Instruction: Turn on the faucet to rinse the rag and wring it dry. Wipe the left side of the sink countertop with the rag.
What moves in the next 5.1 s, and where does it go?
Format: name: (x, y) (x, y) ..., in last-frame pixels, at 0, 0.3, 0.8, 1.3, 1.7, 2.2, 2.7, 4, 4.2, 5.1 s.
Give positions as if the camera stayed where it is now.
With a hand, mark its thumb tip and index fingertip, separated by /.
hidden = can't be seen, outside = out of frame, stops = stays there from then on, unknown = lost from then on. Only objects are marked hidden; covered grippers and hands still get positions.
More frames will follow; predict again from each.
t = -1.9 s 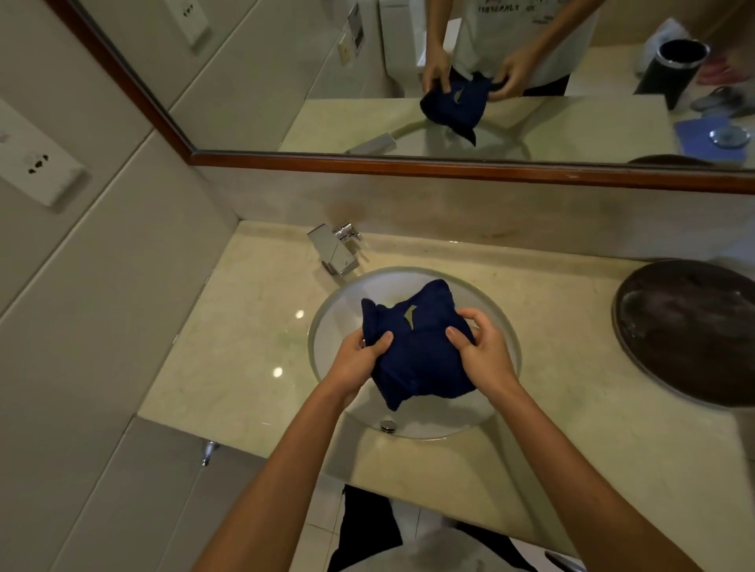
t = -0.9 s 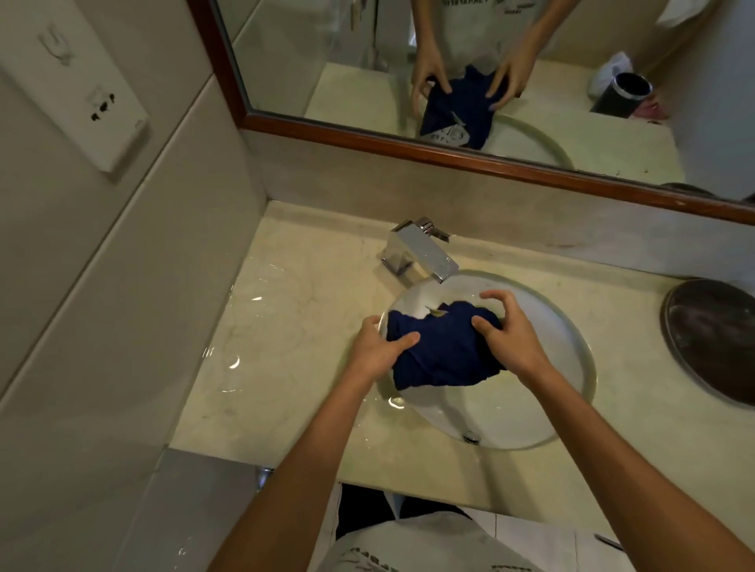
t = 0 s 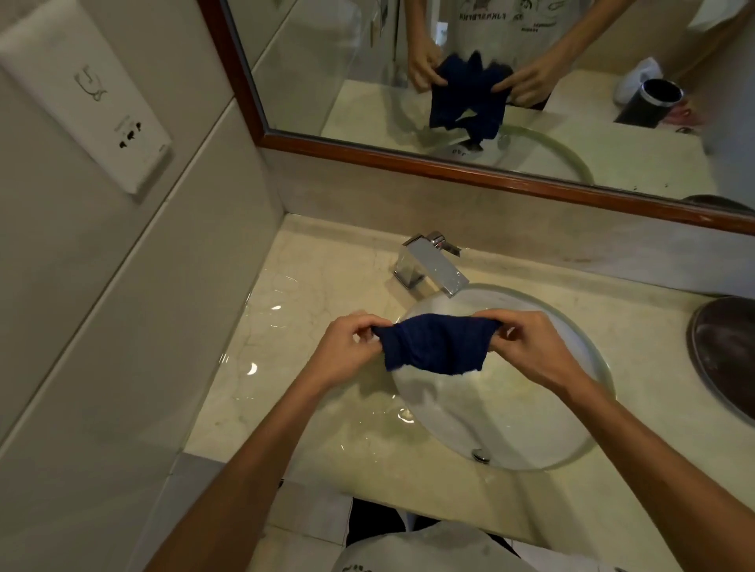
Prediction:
dark blue rag: (436, 342) (413, 347) (367, 346) (315, 239) (323, 238) (313, 264) (320, 233) (320, 249) (300, 208) (319, 253)
left hand: (382, 343)/(393, 325) (381, 320)/(385, 328) (341, 354)/(342, 335) (292, 229)/(258, 220) (315, 259)/(311, 229) (293, 271)/(300, 252) (302, 238)/(309, 211) (335, 238)/(329, 242) (316, 223)/(294, 222) (302, 254)/(304, 255)
right hand: (480, 334)/(468, 325) (446, 318)/(434, 333) (395, 361)/(397, 340) (342, 206)/(372, 204) (402, 266)/(406, 246) (406, 263)/(408, 245) (407, 259)/(410, 241) stops

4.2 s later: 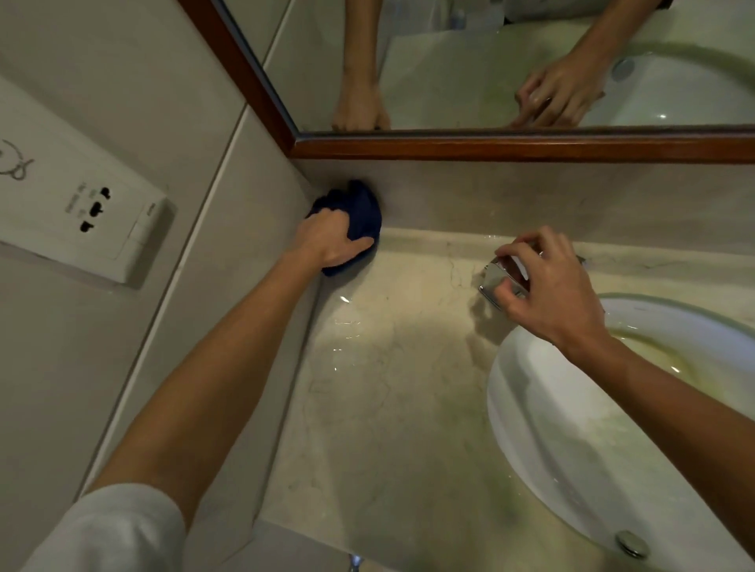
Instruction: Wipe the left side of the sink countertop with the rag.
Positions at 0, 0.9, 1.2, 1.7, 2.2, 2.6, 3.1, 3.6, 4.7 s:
dark blue rag: (352, 222) (380, 271) (383, 271) (368, 268) (351, 347) (311, 429) (355, 488) (577, 468) (411, 382)
left hand: (372, 239)/(346, 240) (360, 275)/(363, 276) (358, 284)/(370, 267) (328, 281)/(338, 266) (328, 365)/(328, 341) (298, 472)/(287, 439) (355, 517)/(343, 503) (588, 507)/(565, 482) (421, 419)/(403, 402)
right hand: (504, 282)/(505, 255) (507, 278)/(506, 252) (506, 279)/(507, 253) (503, 278)/(506, 253) (506, 278)/(510, 254) (505, 285)/(510, 259) (506, 290)/(511, 260) (511, 292)/(516, 266) (494, 289)/(504, 261)

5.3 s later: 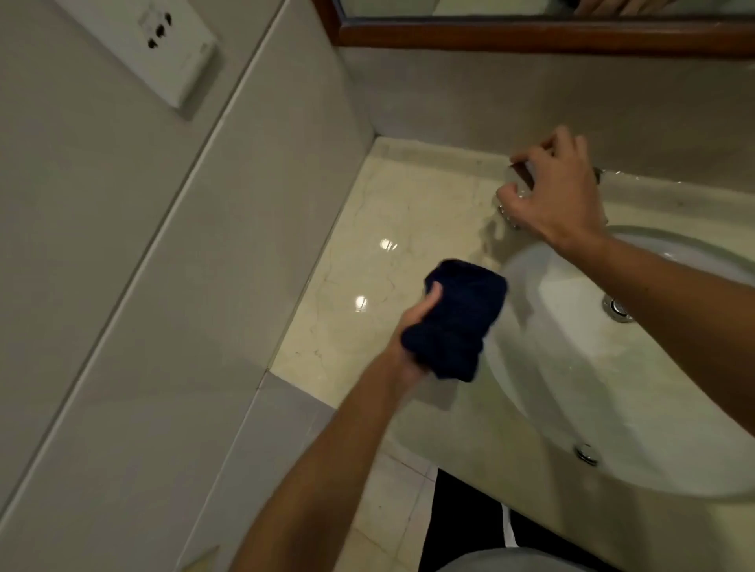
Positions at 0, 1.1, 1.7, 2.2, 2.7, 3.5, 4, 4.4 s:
dark blue rag: (457, 318) (472, 206) (505, 291) (380, 217) (533, 327) (397, 359) (629, 402) (389, 297)
left hand: (450, 292)/(460, 307) (455, 217)/(460, 199) (505, 292)/(501, 285) (384, 234)/(372, 233) (537, 333)/(532, 321) (404, 381)/(387, 367) (629, 400)/(596, 386) (378, 325)/(375, 314)

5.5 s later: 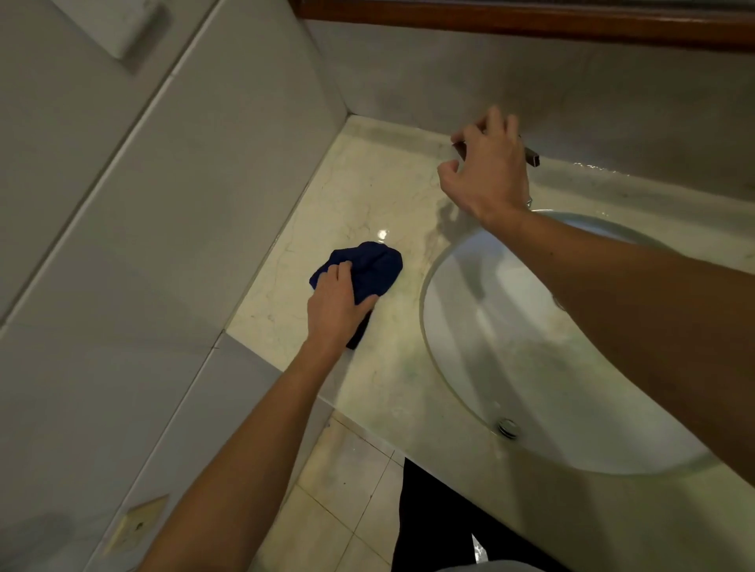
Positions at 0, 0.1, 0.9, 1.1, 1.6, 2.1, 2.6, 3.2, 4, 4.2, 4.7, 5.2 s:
dark blue rag: (361, 276) (357, 271) (296, 307) (298, 235) (375, 139) (455, 149) (378, 143) (300, 276) (478, 420) (438, 378) (420, 132) (406, 157)
left hand: (373, 295)/(348, 272) (354, 283)/(343, 276) (320, 298)/(304, 292) (308, 222)/(308, 220) (377, 164)/(370, 134) (455, 171)/(470, 143) (371, 166)/(367, 138) (301, 302)/(292, 278) (487, 447)/(468, 409) (426, 397)/(425, 376) (405, 154)/(402, 138) (401, 176)/(399, 149)
right hand: (452, 159)/(460, 144) (452, 158)/(460, 143) (450, 157)/(460, 139) (452, 157)/(462, 138) (453, 166)/(464, 143) (442, 173)/(457, 142) (439, 168)/(456, 139) (436, 166)/(455, 142) (440, 170)/(458, 146) stops

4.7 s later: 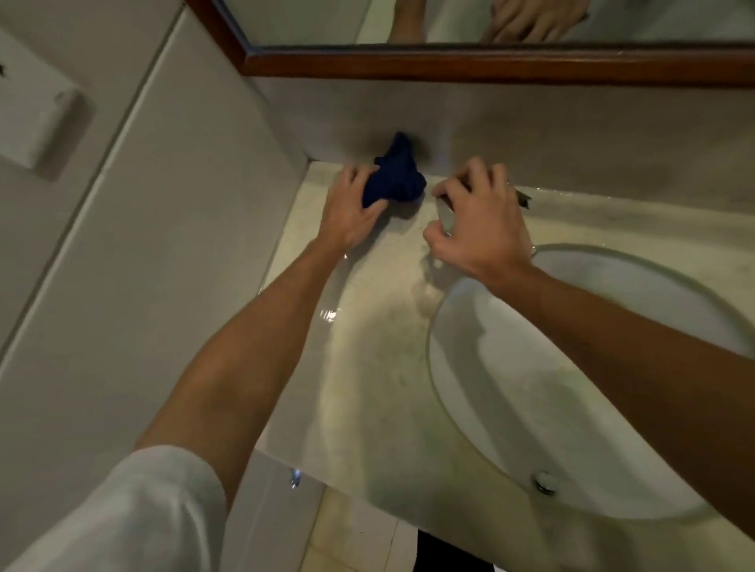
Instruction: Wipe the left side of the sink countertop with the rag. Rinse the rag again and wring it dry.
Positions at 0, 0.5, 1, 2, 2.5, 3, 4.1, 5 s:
dark blue rag: (393, 177) (380, 203) (411, 400) (404, 207) (474, 331) (513, 294) (572, 314) (522, 312)
chrome faucet handle: (521, 199) (521, 199) (521, 199) (521, 199) (512, 195) (503, 191) (521, 193) (521, 193)
left hand: (382, 202)/(374, 184) (380, 223)/(371, 194) (415, 429)/(410, 389) (410, 220)/(397, 204) (482, 322)/(467, 303) (522, 309)/(500, 290) (549, 338)/(539, 292) (524, 291)/(518, 296)
right hand: (434, 223)/(442, 198) (434, 223)/(443, 196) (431, 221)/(441, 192) (437, 219)/(443, 197) (461, 188)/(444, 186) (514, 190)/(504, 179) (583, 305)/(572, 296) (512, 327)/(513, 307)

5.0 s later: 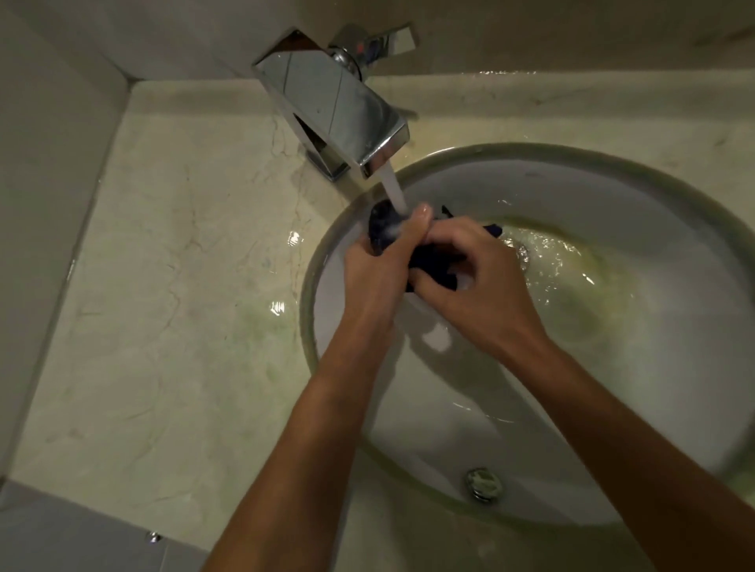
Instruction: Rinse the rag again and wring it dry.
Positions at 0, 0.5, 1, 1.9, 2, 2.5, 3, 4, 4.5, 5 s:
dark blue rag: (427, 250) (418, 253) (420, 262) (505, 336) (502, 331) (469, 289) (514, 325) (478, 274) (494, 298) (530, 350)
chrome faucet handle: (387, 44) (387, 43) (381, 58) stops
left hand: (425, 218)/(425, 229) (412, 249)/(413, 231) (398, 267)/(422, 212) (501, 273)/(513, 259) (481, 278)/(495, 260) (474, 241)/(467, 254) (490, 204)/(528, 208) (484, 226)/(486, 238) unknown
right hand: (413, 272)/(413, 243) (433, 57)/outside (450, 104)/(432, 101) (496, 367)/(435, 356) (507, 385)/(456, 379) (441, 308)/(470, 320) (494, 291)/(425, 315) (451, 282)/(460, 297) unknown

